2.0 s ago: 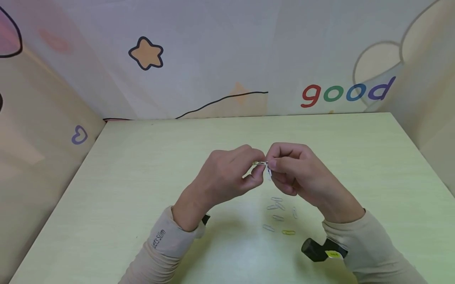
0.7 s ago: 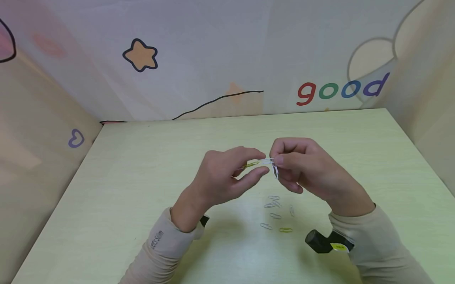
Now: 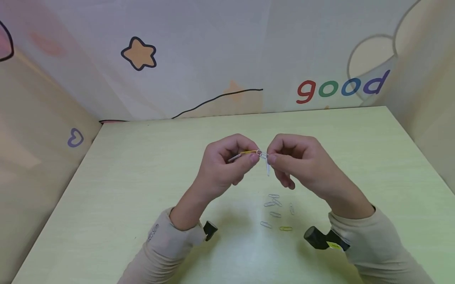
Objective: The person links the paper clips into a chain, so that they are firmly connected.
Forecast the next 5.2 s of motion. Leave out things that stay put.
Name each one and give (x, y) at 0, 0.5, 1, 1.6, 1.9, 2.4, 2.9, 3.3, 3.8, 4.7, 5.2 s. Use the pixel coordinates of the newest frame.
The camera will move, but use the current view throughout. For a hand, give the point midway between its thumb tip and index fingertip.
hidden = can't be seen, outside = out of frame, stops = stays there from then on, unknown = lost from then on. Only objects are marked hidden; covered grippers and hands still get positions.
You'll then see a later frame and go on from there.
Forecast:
paper clip chain: (255, 153) (252, 155) (260, 157) (254, 156) (255, 153) (252, 151) (247, 158) (249, 157) (265, 168) (246, 149) (243, 151)
right hand: (270, 162) (267, 163) (271, 163) (262, 160) (258, 163) (263, 160) (267, 157) (268, 158) (270, 157) (271, 160) (277, 188)

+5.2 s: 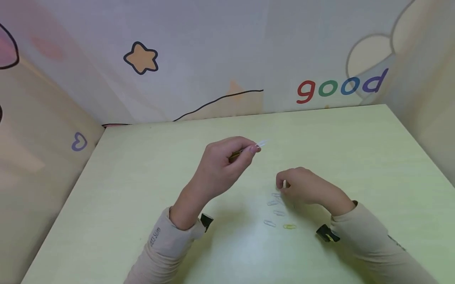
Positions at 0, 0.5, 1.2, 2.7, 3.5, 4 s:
paper clip chain: (245, 151) (245, 150) (247, 153) (257, 160) (255, 162) (274, 163)
white paper clip: (276, 194) hidden hidden (277, 155) (284, 151) (283, 153)
left hand: (255, 152) (256, 152) (258, 155) (266, 164) (262, 166) (273, 168)
right hand: (279, 187) (275, 187) (275, 177) (281, 158) (286, 152) (288, 153)

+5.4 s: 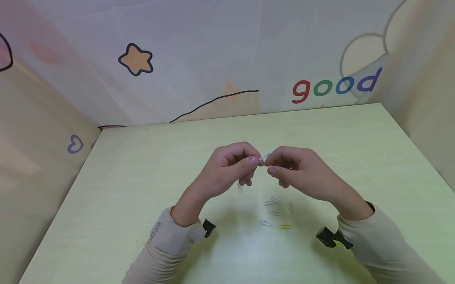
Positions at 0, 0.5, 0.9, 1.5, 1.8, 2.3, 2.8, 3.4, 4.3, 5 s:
white paper clip: (276, 200) (276, 200) (276, 193) (276, 183) (276, 178) (272, 157) (272, 156) (274, 161) (276, 159) (281, 154)
right hand: (267, 167) (273, 191) (273, 193) (274, 190) (270, 183) (266, 170) (269, 163) (276, 160) (279, 157) (283, 152)

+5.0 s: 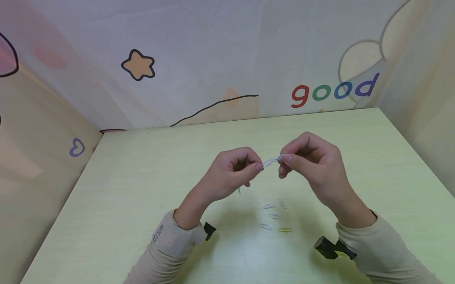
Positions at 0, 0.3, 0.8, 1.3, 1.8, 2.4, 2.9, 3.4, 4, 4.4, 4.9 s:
paper clip chain: (241, 185) (242, 184) (266, 187) (252, 187) (239, 186) (240, 189) (241, 189) (240, 188) (242, 179) (240, 186) (239, 187)
white paper clip: (280, 157) (281, 157) (277, 164) (271, 169) (267, 164) stops
white paper clip: (282, 204) (282, 204) (282, 204) (282, 204) (282, 204) hidden hidden (275, 196) (268, 170) (271, 168) (275, 161)
left hand: (261, 168) (262, 168) (271, 175) (264, 175) (257, 169) (254, 169) (255, 169) (255, 170) (260, 169) stops
right hand: (282, 156) (285, 154) (283, 162) (277, 168) (267, 170) (280, 195) (278, 194) (275, 194) (269, 173) (273, 169) (278, 161)

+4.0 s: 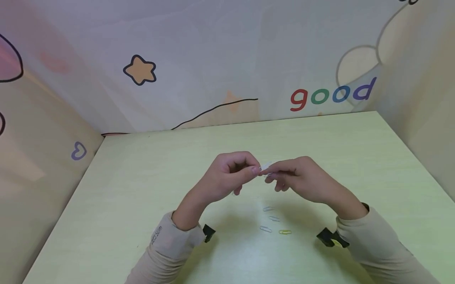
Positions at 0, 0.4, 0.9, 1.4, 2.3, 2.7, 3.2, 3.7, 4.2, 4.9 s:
paper clip chain: (242, 181) (240, 188) (239, 189) (246, 176) (235, 188) (240, 185) (254, 197) (242, 197) (237, 193) (238, 195)
white paper clip: (267, 172) (270, 170) (274, 164) (267, 169) (266, 168) (275, 165) (272, 180) (268, 172) (263, 165) (263, 166)
left hand: (259, 172) (259, 172) (258, 173) (260, 177) (254, 169) (255, 171) (268, 181) (260, 175) (257, 169) (256, 169)
right hand: (268, 176) (272, 171) (277, 163) (270, 167) (269, 171) (277, 164) (277, 177) (277, 168) (266, 184) (268, 195)

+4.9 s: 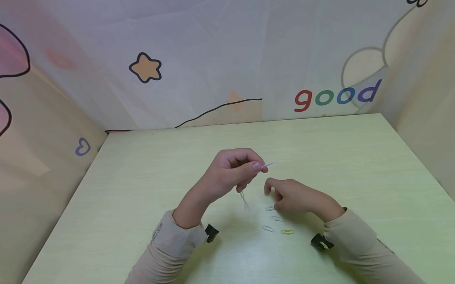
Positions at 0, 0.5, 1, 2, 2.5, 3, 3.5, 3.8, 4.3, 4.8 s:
paper clip chain: (242, 194) (243, 195) (242, 196) (239, 191) (251, 170) (251, 169) (250, 166) (240, 190) stops
white paper clip: (270, 208) (270, 199) (273, 189) (281, 160) (286, 161) (284, 163) (277, 165) stops
right hand: (271, 195) (274, 190) (276, 194) (278, 161) (283, 163) (281, 165) (276, 167) (277, 167) (277, 168) (280, 166)

